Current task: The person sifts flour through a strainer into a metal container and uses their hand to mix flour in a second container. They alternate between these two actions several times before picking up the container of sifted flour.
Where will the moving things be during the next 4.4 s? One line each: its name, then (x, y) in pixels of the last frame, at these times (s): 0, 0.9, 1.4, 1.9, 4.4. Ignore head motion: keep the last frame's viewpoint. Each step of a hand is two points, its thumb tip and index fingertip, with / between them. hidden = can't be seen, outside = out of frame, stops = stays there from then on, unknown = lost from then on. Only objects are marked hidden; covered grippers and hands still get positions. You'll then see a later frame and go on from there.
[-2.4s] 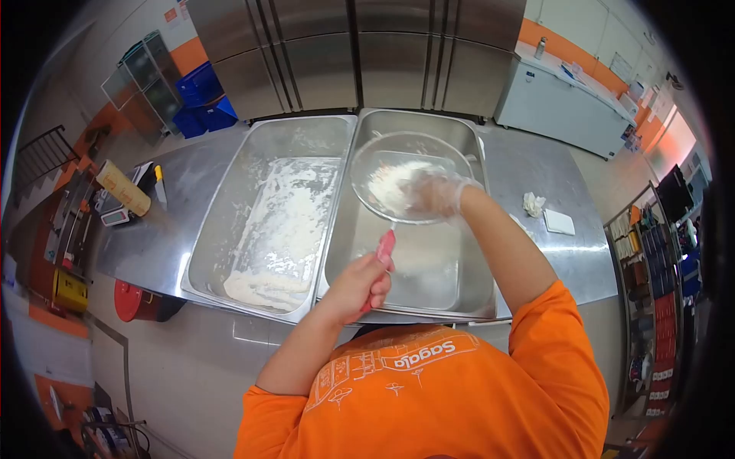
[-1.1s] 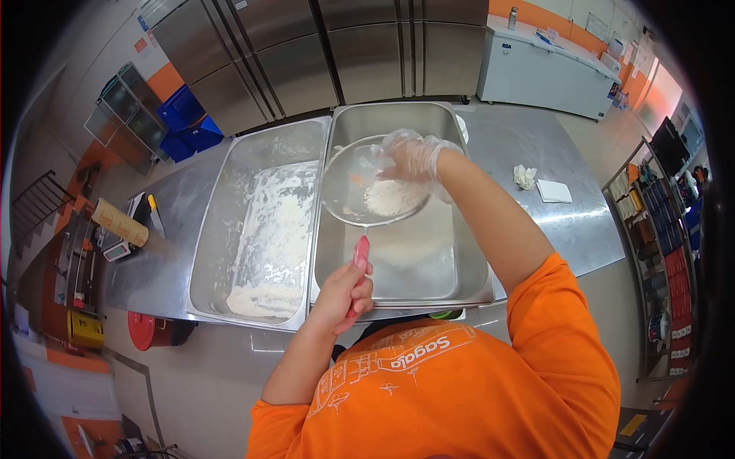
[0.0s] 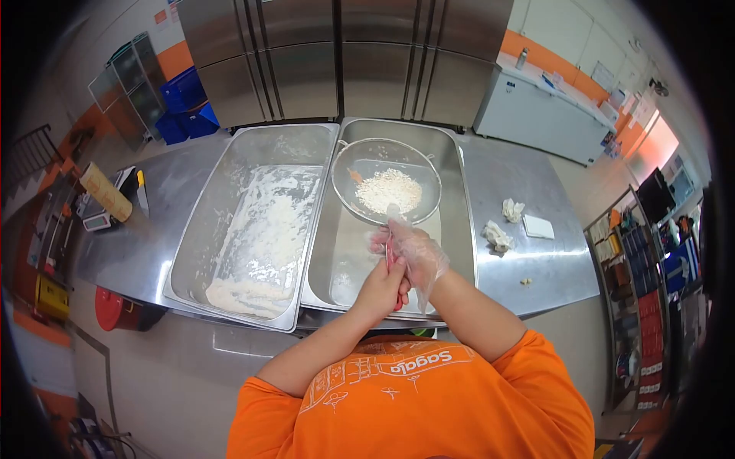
metal mesh strainer with red handle: (387, 186) (386, 180) (379, 183) (371, 178) hidden
left hand: (402, 255)/(407, 271) (145, 334)/(155, 324) (138, 315)/(147, 308) unknown
right hand: (393, 219)/(382, 229) (401, 211)/(398, 226) (386, 215)/(381, 228) (382, 210)/(379, 224) unknown

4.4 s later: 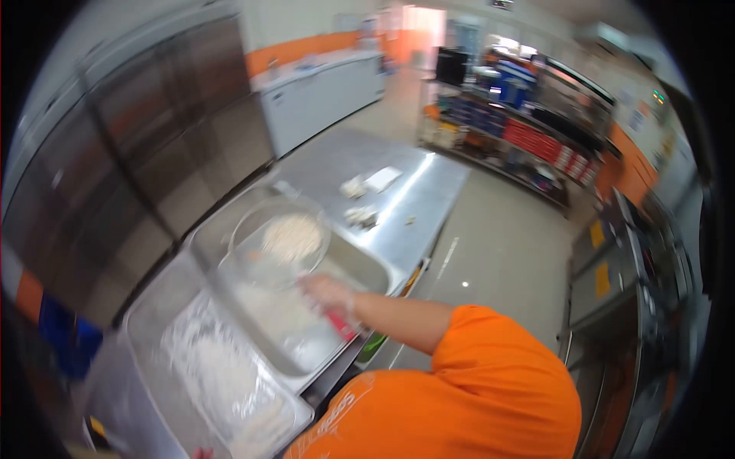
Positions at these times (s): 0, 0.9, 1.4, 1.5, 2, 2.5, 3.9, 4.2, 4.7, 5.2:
metal mesh strainer with red handle: hidden (215, 245) (210, 297) (187, 318) (129, 414) (141, 411) (142, 430) stops

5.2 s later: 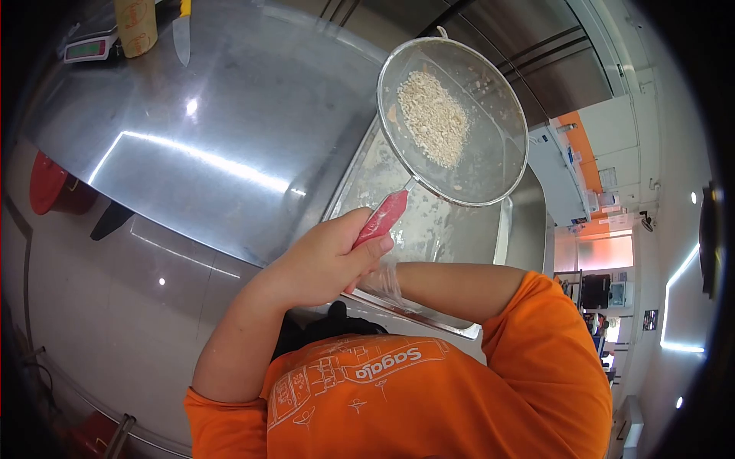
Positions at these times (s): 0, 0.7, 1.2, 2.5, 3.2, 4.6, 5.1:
metal mesh strainer with red handle: (449, 129) (473, 137) (482, 141) (582, 258) (575, 250) hidden (578, 251)
left hand: (390, 242)/(376, 250) (402, 248)/(391, 253) (412, 245)/(402, 253) (554, 288)/(544, 293) (546, 289)/(540, 294) unknown
right hand: (331, 274)/(324, 276) (351, 290)/(335, 284) (376, 295)/(365, 278) (550, 255)/(551, 245) (559, 241)/(557, 234) (557, 243)/(559, 235) (578, 248)/(575, 230)

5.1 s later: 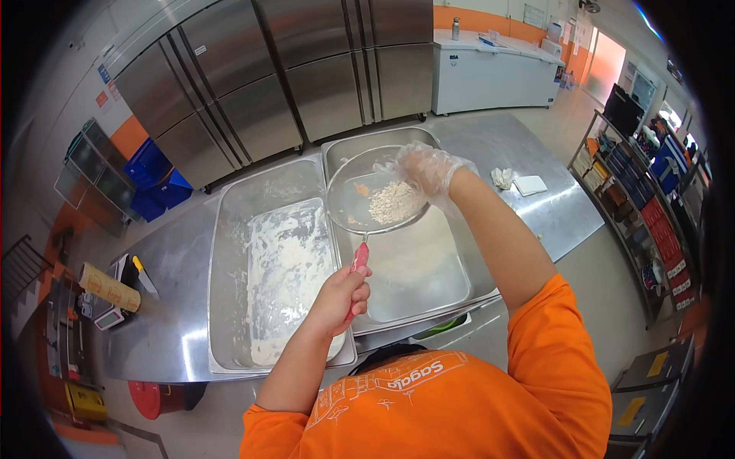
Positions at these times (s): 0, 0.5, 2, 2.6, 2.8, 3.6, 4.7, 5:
metal mesh strainer with red handle: (378, 194) (337, 203) (205, 258) (198, 263) (193, 267) (195, 264) (201, 241) (214, 235)
left hand: (366, 270)/(371, 277) (337, 261)/(342, 266) (221, 299)/(226, 308) (217, 300)/(221, 309) (213, 302)/(218, 311) (215, 301)/(219, 310) (217, 296)/(221, 303) (223, 293)/(227, 298)
right hand: (411, 172)/(388, 165) (434, 226)/(414, 213) (264, 314)/(264, 318) (283, 347)/(281, 352) (295, 337)/(295, 342) (297, 353)/(308, 352) (249, 366)/(255, 364) (258, 354)/(264, 355)

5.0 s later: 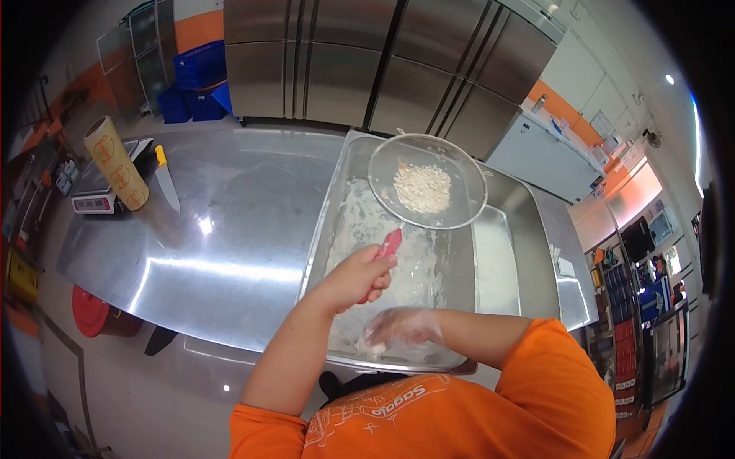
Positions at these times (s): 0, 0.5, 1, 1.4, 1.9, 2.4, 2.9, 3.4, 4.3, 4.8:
metal mesh strainer with red handle: (425, 187) (487, 215) (536, 220) (464, 206) (407, 203) (392, 200) (386, 199) (388, 196) (378, 197) (378, 192)
left hand: (394, 258)/(391, 265) (449, 271)/(444, 279) (495, 269)/(492, 277) (421, 259)/(419, 266) (391, 257)/(383, 269) (385, 253)/(379, 266) stops
right hand: (369, 340)/(365, 342) (538, 228)/(527, 218) (563, 220)/(561, 221) (357, 311)/(345, 309) (375, 333)/(363, 334) (365, 323)/(363, 330) (374, 323)/(366, 331) (397, 273)/(391, 278) (409, 335)/(407, 329) (371, 347)/(380, 353)

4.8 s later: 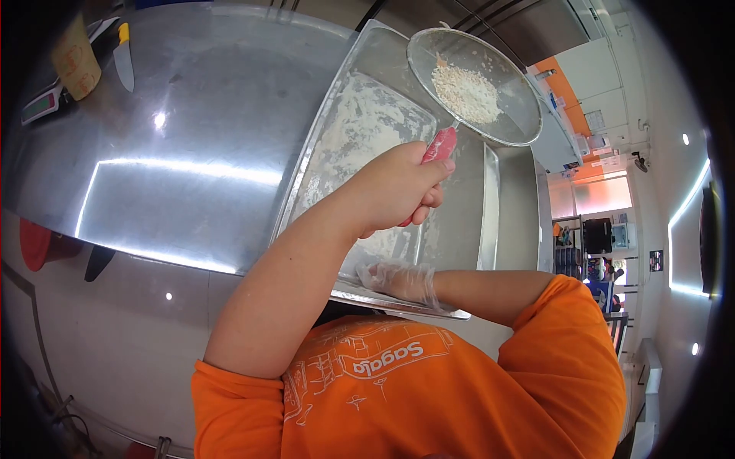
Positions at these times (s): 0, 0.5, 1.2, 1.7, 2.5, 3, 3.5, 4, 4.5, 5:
metal mesh strainer with red handle: (472, 92) (477, 92) (488, 93) (485, 98) (488, 105) (465, 97) (455, 87) (449, 76) (465, 74) (543, 152)
left hand: (452, 166)/(437, 181) (452, 168)/(438, 181) (455, 169)/(443, 181) (453, 167)/(437, 178) (440, 166)/(432, 174) (434, 158)/(422, 170) (430, 155)/(418, 167) (424, 149)/(412, 161) (426, 145)/(416, 157) (502, 203)/(496, 211)
right hand: (367, 277)/(372, 283) (308, 276)/(301, 274) (307, 270)/(293, 259) (324, 277)/(321, 266) (492, 100)/(483, 102) (387, 223)/(378, 210) (343, 275)/(322, 270) (383, 285)/(371, 284) (397, 236)/(400, 235) (557, 149)/(546, 145)

